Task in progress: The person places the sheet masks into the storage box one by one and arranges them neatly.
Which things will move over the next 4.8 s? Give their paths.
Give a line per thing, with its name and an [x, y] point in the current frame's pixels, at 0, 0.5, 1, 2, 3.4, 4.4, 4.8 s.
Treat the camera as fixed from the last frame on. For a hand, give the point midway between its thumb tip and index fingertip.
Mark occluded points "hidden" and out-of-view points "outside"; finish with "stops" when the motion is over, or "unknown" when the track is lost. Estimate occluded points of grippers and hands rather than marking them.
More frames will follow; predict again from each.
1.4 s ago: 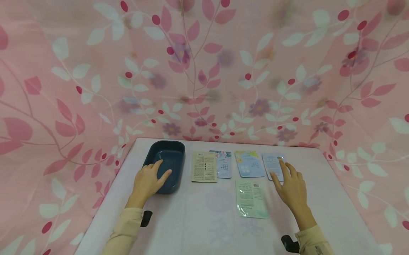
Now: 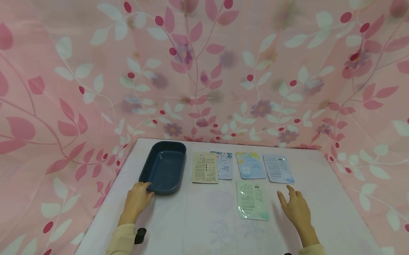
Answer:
pale green sheet mask packet: [252, 200] [252, 200] [252, 200] [252, 199] [251, 200] [230, 174] [221, 167]
right hand: [284, 191] [281, 199] [274, 211] [263, 215] [265, 216] [241, 181] [230, 173]

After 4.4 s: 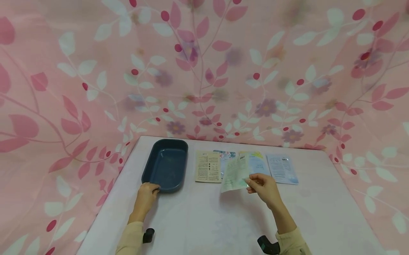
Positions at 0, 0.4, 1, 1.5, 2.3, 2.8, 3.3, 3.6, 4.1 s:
pale green sheet mask packet: [235, 174] [227, 168] [209, 163] [196, 163] [182, 169] [181, 170] [176, 169] [172, 169] [168, 170]
right hand: [246, 181] [235, 173] [218, 166] [202, 165] [188, 173] [185, 174] [178, 177] [176, 177] [173, 177]

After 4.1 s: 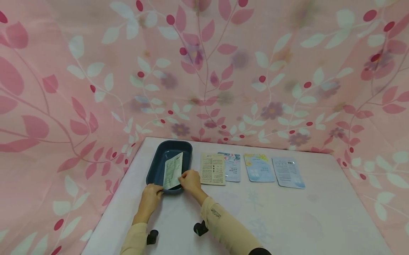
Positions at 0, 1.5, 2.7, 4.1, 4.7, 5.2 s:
right hand: [177, 179] [196, 172] [216, 183] [205, 184] [201, 184] [205, 182]

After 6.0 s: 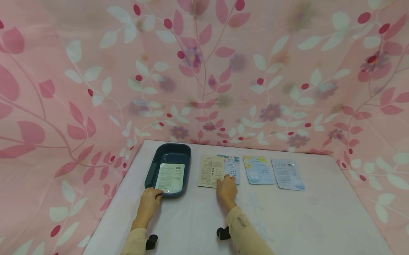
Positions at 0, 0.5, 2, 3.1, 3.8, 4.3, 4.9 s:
beige sheet mask packet: [212, 171] [212, 171] [211, 171] [204, 156] [184, 159] [179, 171] [174, 174]
right hand: [220, 181] [222, 185] [219, 184] [212, 167] [193, 170] [186, 180] [184, 181]

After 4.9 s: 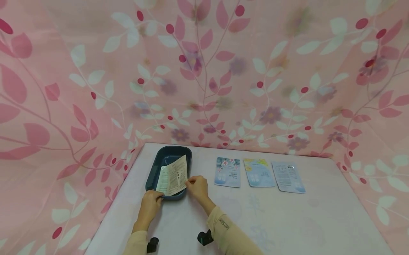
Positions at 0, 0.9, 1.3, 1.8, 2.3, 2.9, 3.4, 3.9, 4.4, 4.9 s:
right hand: [185, 183] [182, 184] [186, 182] [206, 179] [232, 180] [239, 188] [235, 189] [234, 189] [236, 185] [236, 181]

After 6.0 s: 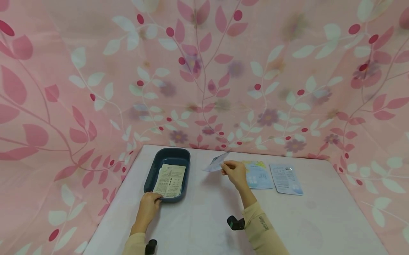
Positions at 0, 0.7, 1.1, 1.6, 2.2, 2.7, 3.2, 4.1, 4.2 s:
blue sheet mask packet with pink flowers: [216, 163] [193, 164] [179, 170] [176, 178] [172, 179] stops
right hand: [220, 164] [196, 165] [183, 172] [185, 182] [180, 185] [187, 184] [205, 183] [266, 193] [269, 196]

